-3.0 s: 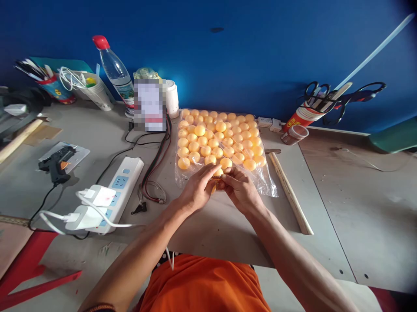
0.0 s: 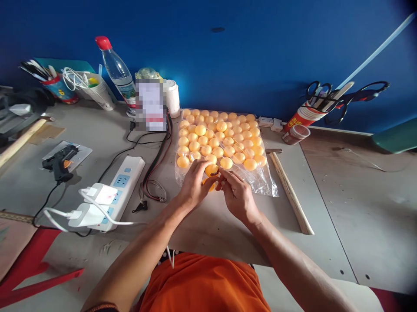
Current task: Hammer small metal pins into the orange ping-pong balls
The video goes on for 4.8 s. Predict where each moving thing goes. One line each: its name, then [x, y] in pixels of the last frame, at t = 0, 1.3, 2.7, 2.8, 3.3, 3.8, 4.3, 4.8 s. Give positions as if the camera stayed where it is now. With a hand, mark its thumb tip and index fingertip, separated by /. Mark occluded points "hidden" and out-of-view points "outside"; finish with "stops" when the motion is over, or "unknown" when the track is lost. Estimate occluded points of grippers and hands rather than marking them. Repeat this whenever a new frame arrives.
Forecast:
wooden-handled hammer: [287, 186] [287, 186] [291, 167] [278, 172] [243, 184] [248, 181] [242, 183] [244, 185]
left hand: [215, 176]/[214, 164] [211, 173]/[217, 160] [211, 171]/[210, 157] [210, 171]/[209, 157] [212, 171]/[210, 155] [211, 172]/[212, 157] stops
right hand: [223, 182]/[215, 169] [229, 175]/[226, 170] [289, 160]/[281, 154] [271, 166]/[264, 162] [237, 179]/[234, 185] [240, 177]/[237, 184] [239, 180]/[233, 183] [237, 181]/[229, 180]

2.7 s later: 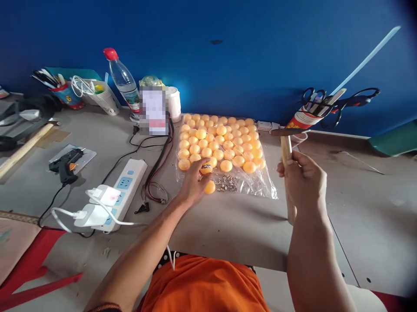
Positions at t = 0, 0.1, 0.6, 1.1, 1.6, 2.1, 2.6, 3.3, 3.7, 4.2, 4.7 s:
wooden-handled hammer: [289, 169] [275, 174] [242, 185] [247, 183] [241, 185] [243, 187] [242, 187] [257, 179] [295, 176] [292, 185] [292, 187]
right hand: [287, 163]/[279, 157] [269, 168]/[262, 164] [237, 181]/[234, 187] [239, 179]/[236, 186] [238, 182]/[233, 184] [236, 183]/[229, 182] [235, 183]/[228, 180] [252, 173]/[246, 170] [284, 164]/[284, 158] [279, 169]/[279, 164] [233, 186]/[226, 187]

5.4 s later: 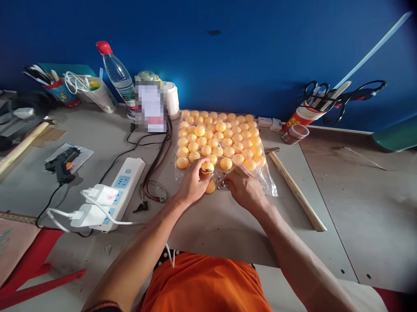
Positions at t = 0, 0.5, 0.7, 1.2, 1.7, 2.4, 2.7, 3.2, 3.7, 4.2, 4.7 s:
orange ping-pong ball with metal pins: [207, 169] [208, 169] [207, 169] [210, 169] [210, 169] [210, 169] [211, 170] [215, 172] stops
left hand: [210, 174]/[210, 162] [211, 174]/[211, 163] [212, 174]/[211, 163] [212, 175]/[216, 163] [213, 175]/[216, 164] [213, 175]/[216, 163] [215, 176]/[216, 164] [216, 178]/[221, 165] [216, 179]/[223, 166] stops

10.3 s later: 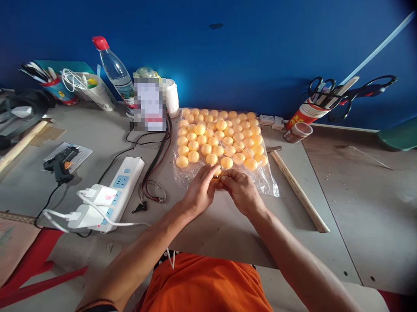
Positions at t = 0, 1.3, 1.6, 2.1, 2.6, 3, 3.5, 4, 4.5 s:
orange ping-pong ball with metal pins: [218, 173] [220, 175] [220, 172] [218, 174] [219, 172] [220, 174] [219, 175] [219, 175] [229, 169]
plain orange ping-pong ball: hidden hidden [216, 189] [216, 189] [213, 195] [210, 201] [209, 202] [217, 203] [217, 203]
left hand: [212, 180]/[222, 166] [217, 181]/[225, 168] [222, 179]/[222, 162] [221, 178]/[223, 165] [224, 179]/[222, 162] [221, 178]/[222, 166] [220, 177]/[223, 164] [221, 178]/[222, 167] [222, 186]/[229, 174]
right hand: [218, 177]/[221, 179] [220, 176]/[227, 176] [223, 179]/[222, 166] [221, 180]/[221, 169] [220, 181]/[220, 167] [218, 179]/[218, 171] [218, 180]/[219, 172] [218, 180]/[217, 172] [226, 177]/[228, 166]

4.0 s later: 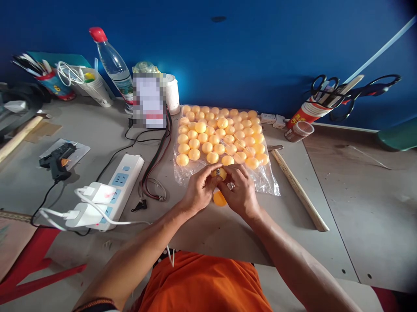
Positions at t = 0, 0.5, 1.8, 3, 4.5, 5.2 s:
wooden-handled hammer: [295, 183] [295, 183] [295, 183] [289, 175] [254, 181] [246, 184]
orange ping-pong ball with metal pins: [220, 174] [231, 168] [221, 172] [211, 171] [205, 162] [204, 164]
left hand: [222, 177]/[223, 166] [224, 185]/[231, 173] [222, 181]/[226, 159] [215, 176]/[220, 166] [210, 164]/[209, 153] [211, 166]/[210, 154]
right hand: [219, 179]/[218, 171] [227, 176]/[230, 165] [224, 178]/[219, 163] [284, 177]/[285, 173] [248, 183]/[248, 192] [244, 186]/[248, 195]

